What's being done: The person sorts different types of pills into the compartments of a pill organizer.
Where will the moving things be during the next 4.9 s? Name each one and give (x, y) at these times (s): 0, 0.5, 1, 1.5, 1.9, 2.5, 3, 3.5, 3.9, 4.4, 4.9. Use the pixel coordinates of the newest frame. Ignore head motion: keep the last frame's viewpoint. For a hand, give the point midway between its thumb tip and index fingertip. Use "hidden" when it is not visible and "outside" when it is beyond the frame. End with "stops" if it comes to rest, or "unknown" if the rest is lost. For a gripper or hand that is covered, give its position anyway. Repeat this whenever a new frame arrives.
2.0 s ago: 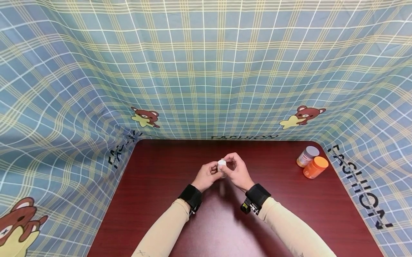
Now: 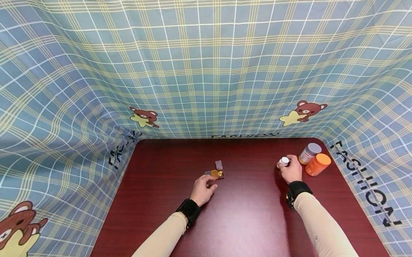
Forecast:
small white pill bottle: (283, 163) (277, 160) (274, 159) stops
small white bottle cap: (285, 160) (279, 157) (276, 156) stops
right hand: (285, 161) (279, 158) (276, 156) (273, 155) (261, 150) (228, 158) (219, 165) (218, 165) (218, 174) (220, 178) (220, 179)

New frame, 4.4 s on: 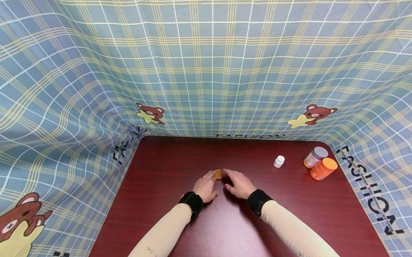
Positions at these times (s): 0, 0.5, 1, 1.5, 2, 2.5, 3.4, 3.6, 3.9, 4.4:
right hand: (224, 178) (224, 180) (221, 181) (219, 177) (220, 177) (221, 178) (220, 176) (220, 174) (220, 167) (222, 166)

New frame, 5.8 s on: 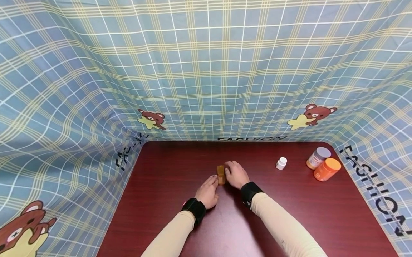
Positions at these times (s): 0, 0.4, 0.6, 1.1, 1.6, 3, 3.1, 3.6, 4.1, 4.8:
orange pill bottle: (326, 170) (326, 170) (326, 170) (326, 170) (326, 170) (327, 172) (327, 172) (326, 170) (328, 164) (295, 159)
orange bottle cap: (333, 164) (333, 164) (333, 164) (333, 164) (333, 164) (333, 165) (333, 165) (331, 164) (335, 157) (301, 153)
right hand: (226, 167) (238, 161) (252, 154) (298, 143) (339, 154) (331, 173) (330, 172) (330, 170) (330, 163) (296, 160)

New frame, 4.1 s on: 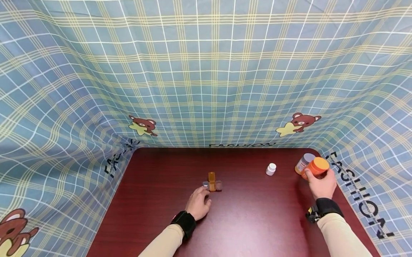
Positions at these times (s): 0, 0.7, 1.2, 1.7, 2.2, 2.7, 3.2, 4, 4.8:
orange pill bottle: (314, 170) (283, 166) (244, 165) (219, 172) (211, 181) (211, 183) stops
orange bottle cap: (321, 163) (289, 159) (247, 157) (221, 165) (211, 173) stops
left hand: (210, 197) (213, 190) (212, 183) (212, 178) (213, 180) (211, 182) (212, 184) stops
right hand: (317, 169) (284, 166) (244, 165) (218, 173) (210, 182) (210, 176) stops

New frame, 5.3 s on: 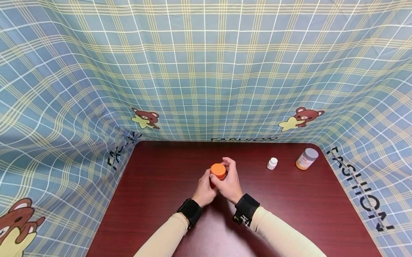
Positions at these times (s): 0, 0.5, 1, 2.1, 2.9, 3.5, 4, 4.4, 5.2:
orange bottle cap: (218, 169) (217, 170) (216, 170) (215, 170) (215, 170) (216, 171) (216, 171) (217, 168) (250, 146)
right hand: (218, 167) (215, 169) (215, 170) (216, 169) (215, 169) (215, 169) (214, 170) (219, 169) (249, 147)

